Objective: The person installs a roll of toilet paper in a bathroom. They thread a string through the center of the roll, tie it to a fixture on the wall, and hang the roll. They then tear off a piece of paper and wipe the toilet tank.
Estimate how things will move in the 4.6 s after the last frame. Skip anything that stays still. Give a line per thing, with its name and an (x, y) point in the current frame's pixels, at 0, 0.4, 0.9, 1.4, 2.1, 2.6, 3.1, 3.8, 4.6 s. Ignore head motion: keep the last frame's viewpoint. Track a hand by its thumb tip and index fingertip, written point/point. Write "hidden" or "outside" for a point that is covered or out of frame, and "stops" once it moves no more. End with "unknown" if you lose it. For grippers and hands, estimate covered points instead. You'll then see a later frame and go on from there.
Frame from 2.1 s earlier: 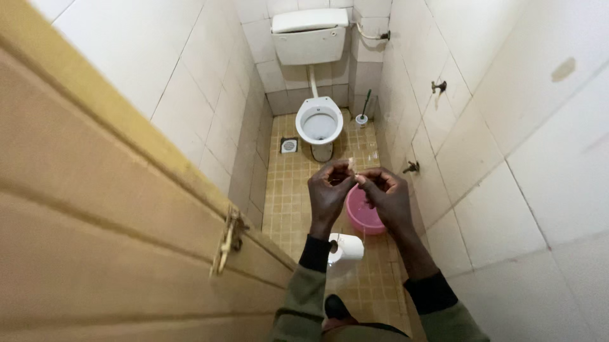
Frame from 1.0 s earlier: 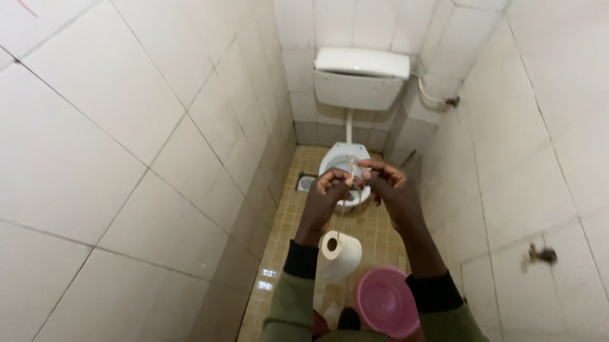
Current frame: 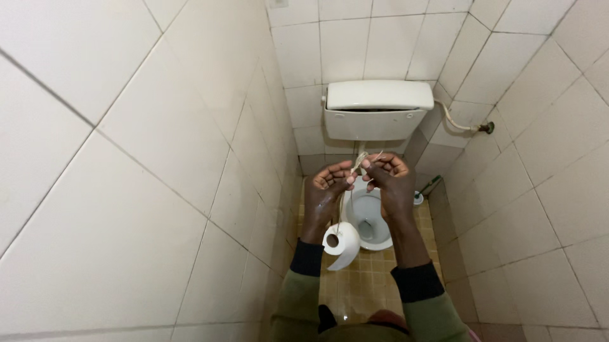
white toilet paper roll: (341, 239) (328, 211) (345, 178) (357, 128) (344, 146) (340, 130) (357, 126) (383, 137) (414, 126)
thin beige string: (355, 176) (351, 155) (346, 128) (363, 93) (351, 99) (349, 99) (374, 95) (407, 98) (427, 93)
left hand: (353, 177)/(350, 162) (344, 152)/(346, 146) (352, 117)/(351, 113) (358, 86)/(359, 83) (354, 85)/(353, 83) (359, 79)/(360, 78) (388, 75)/(389, 74) (419, 75)/(420, 74) (435, 73)/(436, 73)
right hand: (366, 163)/(370, 160) (358, 147)/(363, 143) (359, 105)/(360, 103) (366, 88)/(363, 94) (361, 84)/(362, 82) (365, 75)/(367, 71) (393, 75)/(396, 75) (428, 79)/(427, 80) (439, 70)/(442, 68)

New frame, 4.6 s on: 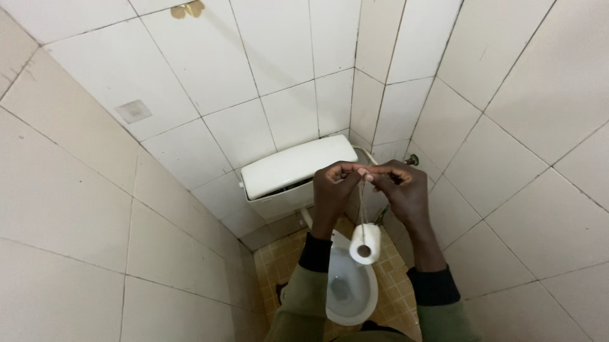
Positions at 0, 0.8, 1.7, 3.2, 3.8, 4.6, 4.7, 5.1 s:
white toilet paper roll: (365, 244) (330, 255) (343, 257) (333, 258) (339, 260) (329, 252) (325, 250) (331, 249)
thin beige string: (363, 198) (348, 204) (343, 204) (339, 212) (338, 207) (336, 209) stops
left hand: (361, 171)/(362, 169) (359, 177)/(357, 174) (346, 179)/(341, 159) (339, 194)/(337, 194) (333, 184)/(330, 186) (336, 186)/(333, 188) (331, 181)/(330, 185) (330, 181)/(325, 185)
right hand: (367, 173)/(368, 167) (362, 181)/(363, 177) (351, 181)/(351, 174) (340, 197)/(345, 198) (349, 185)/(348, 182) (336, 190)/(342, 186) (336, 188)/(344, 185) (334, 185)/(342, 185)

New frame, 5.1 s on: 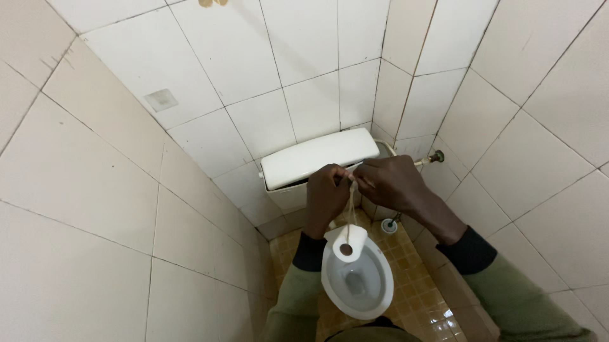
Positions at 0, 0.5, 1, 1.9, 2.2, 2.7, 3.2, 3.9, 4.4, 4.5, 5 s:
white toilet paper roll: (349, 243) (359, 249) (344, 241) (361, 247) (350, 235) (355, 247) (350, 233) (359, 243) (351, 238) (349, 232) (364, 232)
thin beige string: (352, 199) (359, 192) (357, 197) (362, 202) (359, 202) (358, 192) (363, 185) (360, 197) (362, 187) stops
left hand: (351, 174)/(346, 178) (354, 171)/(353, 176) (356, 175)/(351, 178) (359, 170)/(358, 177) (363, 171)/(363, 177) (356, 168)/(356, 172) (358, 166)/(358, 169) (365, 173)/(362, 176) (357, 166)/(356, 164) (363, 168)/(356, 165) (347, 161)/(347, 163)
right hand: (356, 178)/(363, 179) (366, 170)/(364, 165) (362, 182)/(370, 180) (368, 181)/(371, 176) (364, 187)/(374, 176) (371, 164)/(368, 153) (371, 164)/(375, 163) (369, 173)/(369, 167) (372, 164)/(373, 164) stops

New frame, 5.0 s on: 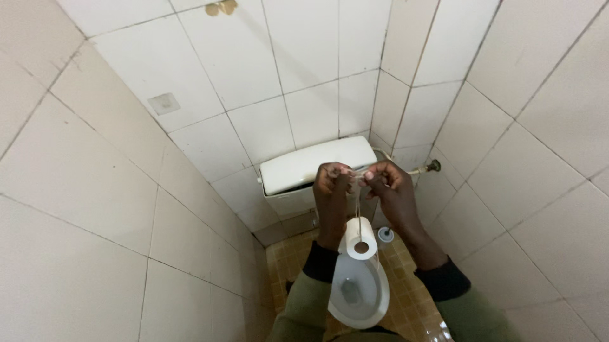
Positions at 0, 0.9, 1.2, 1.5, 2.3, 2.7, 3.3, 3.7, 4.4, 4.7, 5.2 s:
white toilet paper roll: (361, 238) (353, 232) (359, 246) (345, 262) (349, 232) (350, 219) (354, 218) (344, 224) (328, 190) (328, 195) (341, 203)
thin beige string: (358, 193) (359, 188) (363, 182) (349, 180) (347, 158) (369, 160) (362, 149) (362, 158) (386, 193) (377, 240) (375, 197)
left hand: (345, 168)/(345, 169) (357, 190)/(358, 172) (361, 193)/(361, 191) (346, 181)/(352, 181) (348, 166)/(351, 161) (311, 191)/(310, 187) (335, 225)/(333, 203) (332, 214)/(334, 199) (323, 190)/(303, 170) (326, 189)/(297, 167) (335, 193)/(300, 164)
right hand: (368, 172)/(367, 173) (370, 167)/(367, 168) (374, 163)/(373, 163) (382, 167)/(382, 167) (341, 200)/(341, 196) (359, 173)/(353, 180) (351, 166)/(344, 174) (352, 174)/(344, 182) (408, 187)/(396, 192) (389, 217)/(382, 242) (397, 178)/(375, 176)

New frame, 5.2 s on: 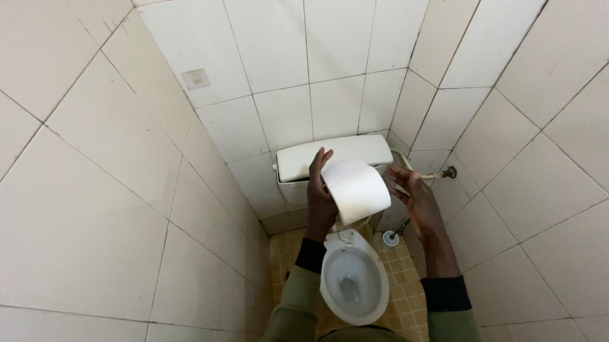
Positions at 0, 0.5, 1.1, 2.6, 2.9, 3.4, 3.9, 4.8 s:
white toilet paper roll: (356, 190) (353, 187) (334, 174) (298, 157) (302, 160) (307, 142) (284, 142) (289, 154)
thin beige string: (390, 189) (371, 212) (345, 206) (365, 184) (357, 199) (326, 192) (322, 195) (360, 181)
left hand: (352, 180)/(320, 148) (350, 178)/(321, 147) (327, 168)/(306, 147) (287, 155)/(284, 147) (290, 152)/(291, 145) (296, 140)/(296, 131) (271, 144)/(271, 136) (276, 155)/(275, 148)
right hand: (415, 172)/(392, 169) (395, 181)/(392, 181) (368, 193)/(371, 189) (383, 193)/(374, 202) (376, 197)/(369, 196) (328, 183)/(317, 184) (312, 216)/(312, 218) (354, 189)/(350, 195)

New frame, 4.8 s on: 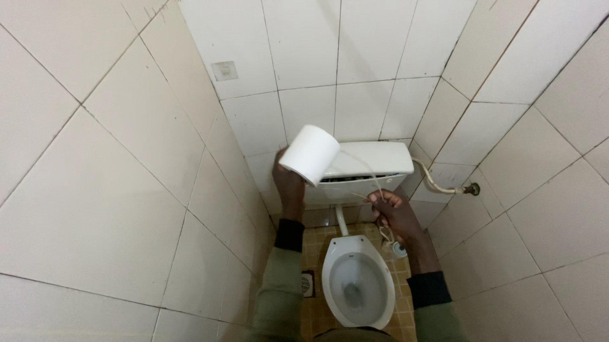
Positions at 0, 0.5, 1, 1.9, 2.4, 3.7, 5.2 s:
white toilet paper roll: (309, 154) (321, 203) (336, 227) (298, 232) (291, 234) (320, 275) (318, 256)
thin beige string: (379, 189) (378, 192) (349, 198) (333, 193) (330, 194) (352, 187) (327, 203)
left hand: (296, 155)/(296, 147) (315, 214)/(314, 210) (323, 247)/(320, 228) (285, 191)/(293, 197) (271, 195)/(280, 199) (340, 190)/(342, 193) (327, 170)/(331, 169)
right hand: (372, 197)/(367, 202) (377, 193)/(375, 203) (338, 182)/(344, 191) (378, 194)/(377, 195) (394, 194)/(394, 194) (370, 188)/(369, 180) (343, 193)/(346, 189)

